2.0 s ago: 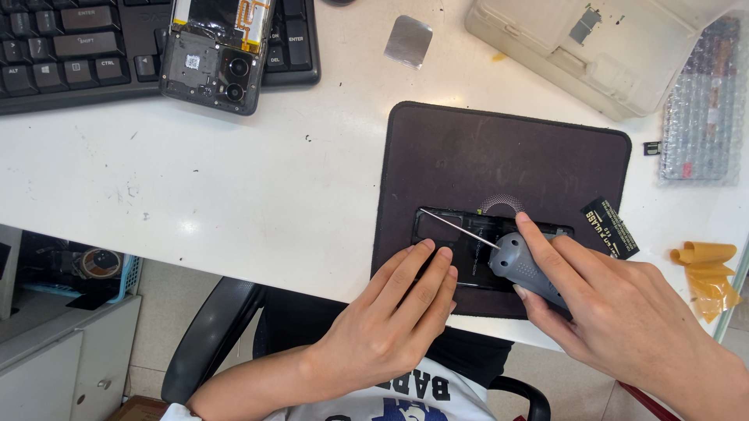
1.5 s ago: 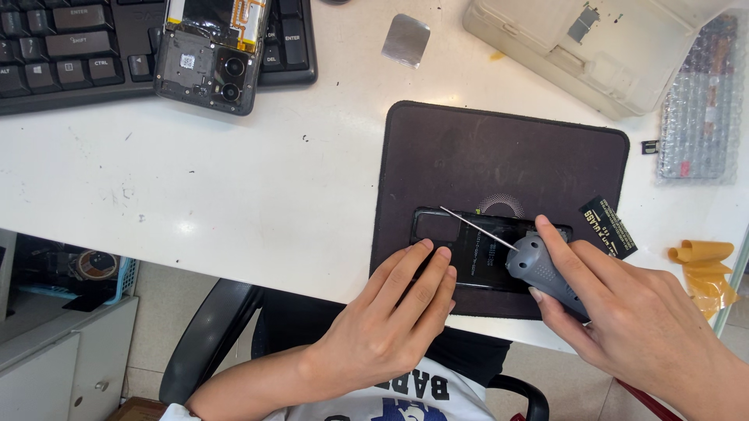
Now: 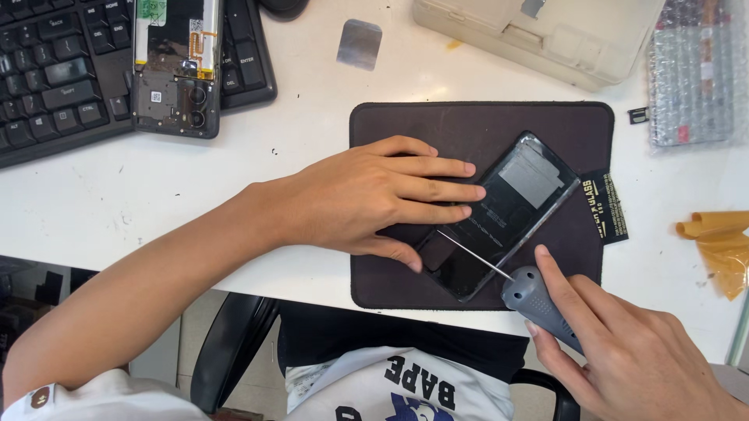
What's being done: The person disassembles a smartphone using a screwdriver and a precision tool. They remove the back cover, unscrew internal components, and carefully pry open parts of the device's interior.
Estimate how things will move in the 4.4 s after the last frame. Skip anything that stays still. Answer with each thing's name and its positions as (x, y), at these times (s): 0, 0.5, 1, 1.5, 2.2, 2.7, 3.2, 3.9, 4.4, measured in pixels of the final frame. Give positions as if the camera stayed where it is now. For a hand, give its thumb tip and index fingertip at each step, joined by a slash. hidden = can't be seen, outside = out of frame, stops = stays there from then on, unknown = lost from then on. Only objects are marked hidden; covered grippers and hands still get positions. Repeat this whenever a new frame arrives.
grey electric screwdriver tool: (547, 310) (545, 313) (541, 314) (536, 319) (531, 320) (528, 323) (525, 326) (525, 326) (561, 311)
left hand: (417, 273)/(466, 219) (423, 258)/(469, 218) (425, 256)/(466, 220) (424, 256)/(462, 218) (424, 258)/(459, 218) (423, 266)/(458, 222) (422, 277)/(456, 221) (427, 282)/(456, 226) (437, 265)/(469, 217)
right hand: (547, 342)/(549, 262) (545, 342)/(549, 264) (542, 346)/(542, 265) (533, 350)/(536, 271) (529, 349)/(531, 270) (527, 352)/(528, 276) (529, 357)/(523, 279) (527, 357)/(521, 279) (560, 341)/(564, 262)

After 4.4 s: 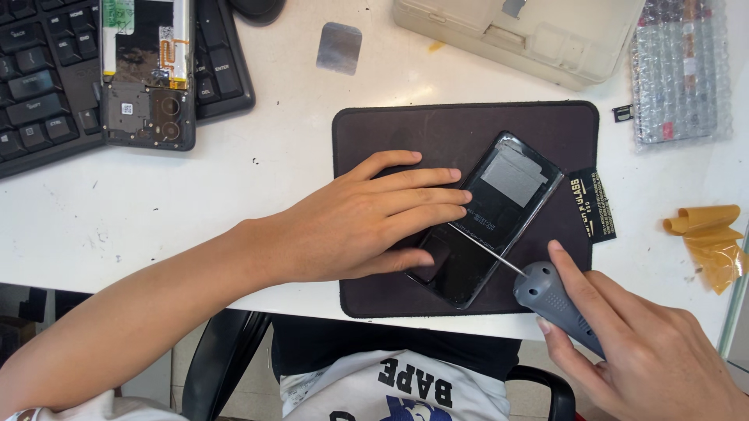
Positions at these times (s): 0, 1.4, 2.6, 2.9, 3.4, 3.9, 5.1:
grey electric screwdriver tool: (559, 308) (554, 310) (544, 314) stops
right hand: (559, 337)/(561, 257) (550, 338)/(554, 256) (541, 344)/(542, 264) (546, 341)/(547, 260) (542, 338)/(545, 257) (538, 340)/(543, 260) (537, 340)/(539, 258)

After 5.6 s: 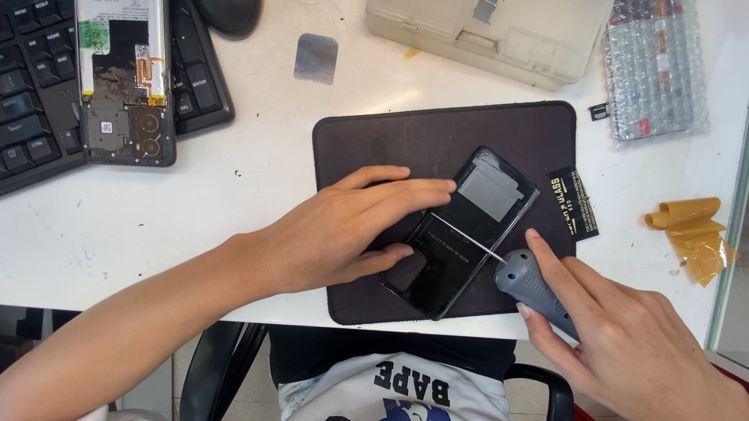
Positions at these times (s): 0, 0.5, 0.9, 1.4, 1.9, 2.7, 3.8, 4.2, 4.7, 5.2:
black phone back cover: (460, 233) (452, 235) stops
grey electric screwdriver tool: (538, 294) (583, 302) (578, 302) (580, 297) (571, 292) (559, 292) (573, 300) (589, 366) (509, 364) (497, 349)
left hand: (415, 257)/(451, 206) (411, 256)/(442, 194) (440, 299)/(441, 239) (430, 299)/(440, 245) (438, 303)/(440, 248) (435, 301)/(439, 245) (433, 298)/(428, 222) (458, 329)/(451, 264) (467, 322)/(481, 323) (438, 299)/(450, 296)
right hand: (538, 323)/(538, 242) (567, 313)/(597, 247) (568, 316)/(595, 254) (570, 324)/(600, 247) (563, 312)/(593, 244) (550, 310)/(575, 240) (558, 317)/(584, 248) (565, 375)/(588, 315) (498, 376)/(499, 298) (464, 333)/(520, 314)

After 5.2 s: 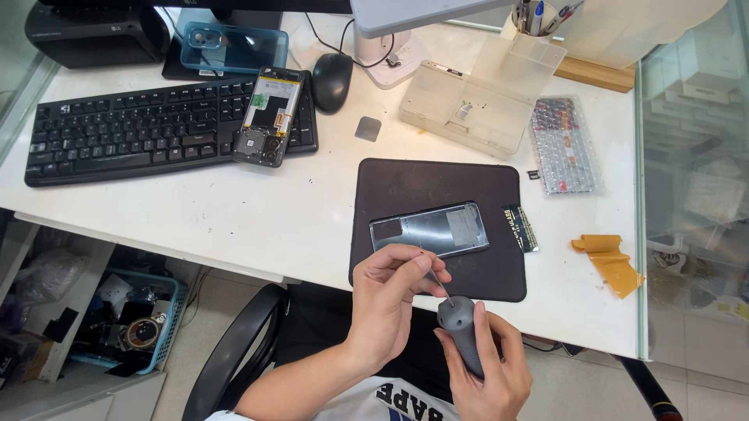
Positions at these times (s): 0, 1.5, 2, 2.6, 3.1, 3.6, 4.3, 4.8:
black phone back cover: (428, 233) (430, 229) (234, 37) stops
grey electric screwdriver tool: (463, 336) (250, 219) (193, 233) (223, 205) (237, 207) (262, 189) (420, 215) (626, 155)
opened smartphone with exposed battery: (269, 117) (269, 117) (269, 117) (264, 109) (299, 108) (460, 211) (478, 216) (487, 247)
left hand: (422, 261)/(430, 260) (275, 229)/(263, 199) (219, 248)/(208, 210) (239, 222)/(232, 189) (251, 224)/(246, 192) (273, 209)/(266, 178) (427, 203)/(413, 174) (598, 203)/(604, 172)
right hand: (440, 332)/(477, 298) (426, 264)/(412, 203) (239, 65)/(235, 10) (291, 99)/(249, 89) (354, 104)/(325, 70) (480, 248)/(478, 187) (480, 257)/(500, 207) (603, 173)/(638, 159)

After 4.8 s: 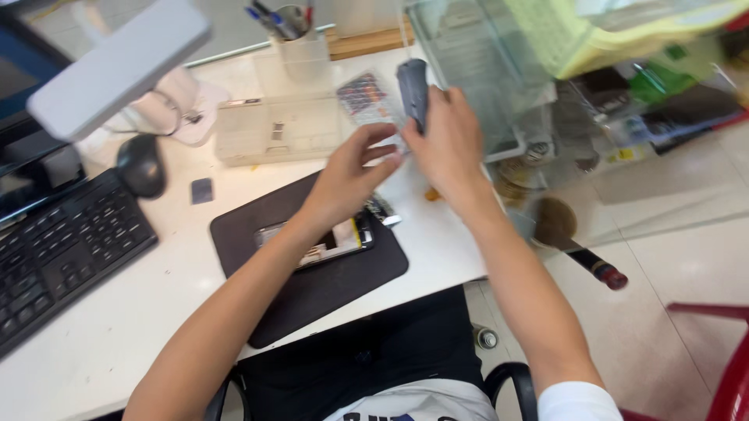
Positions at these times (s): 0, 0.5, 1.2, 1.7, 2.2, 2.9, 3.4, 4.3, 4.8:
grey electric screwdriver tool: (414, 96) (432, 119) stops
left hand: (402, 156)/(398, 124) (413, 314)/(424, 297) (528, 413)/(527, 392) (483, 419)/(506, 402) (470, 415)/(491, 399) (474, 339)/(478, 331) (472, 347)/(473, 336) (483, 323)/(480, 296) (486, 317)/(482, 296)
right hand: (410, 121)/(429, 92) (421, 165)/(452, 124) (496, 266)/(496, 262) (477, 271)/(474, 262) (488, 258)/(491, 258) (471, 260)/(484, 261) (465, 266)/(479, 275) (485, 276)/(484, 273) (478, 281)/(482, 281)

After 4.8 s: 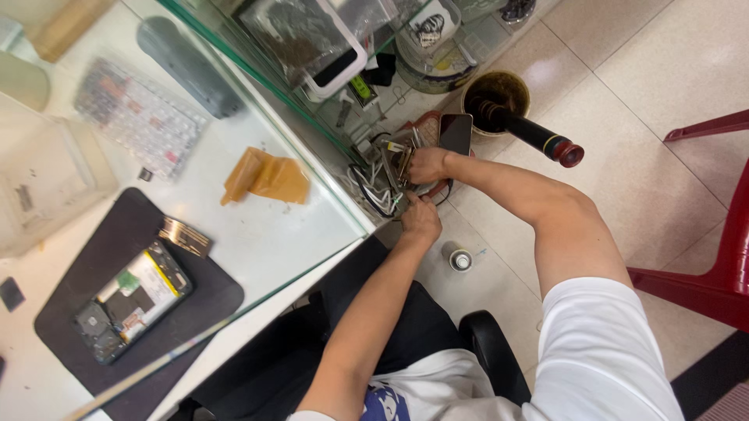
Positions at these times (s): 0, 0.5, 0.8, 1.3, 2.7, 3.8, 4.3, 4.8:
thin gold-handled precision tool: hidden hidden (427, 134) (433, 193) (73, 311) hidden (43, 328) (19, 308)
left hand: (431, 211)/(421, 194) (437, 216)/(422, 199) (438, 285)/(437, 260) (173, 343)/(77, 311) (163, 354)/(107, 316) (133, 340)/(98, 309) (130, 329)/(112, 315) (100, 326)/(98, 323)
right hand: (422, 177)/(426, 175) (417, 180)/(411, 174) (422, 124)/(420, 120) (411, 160)/(390, 159) (91, 318)/(49, 320) (65, 357)/outside (72, 333)/outside (53, 311)/outside

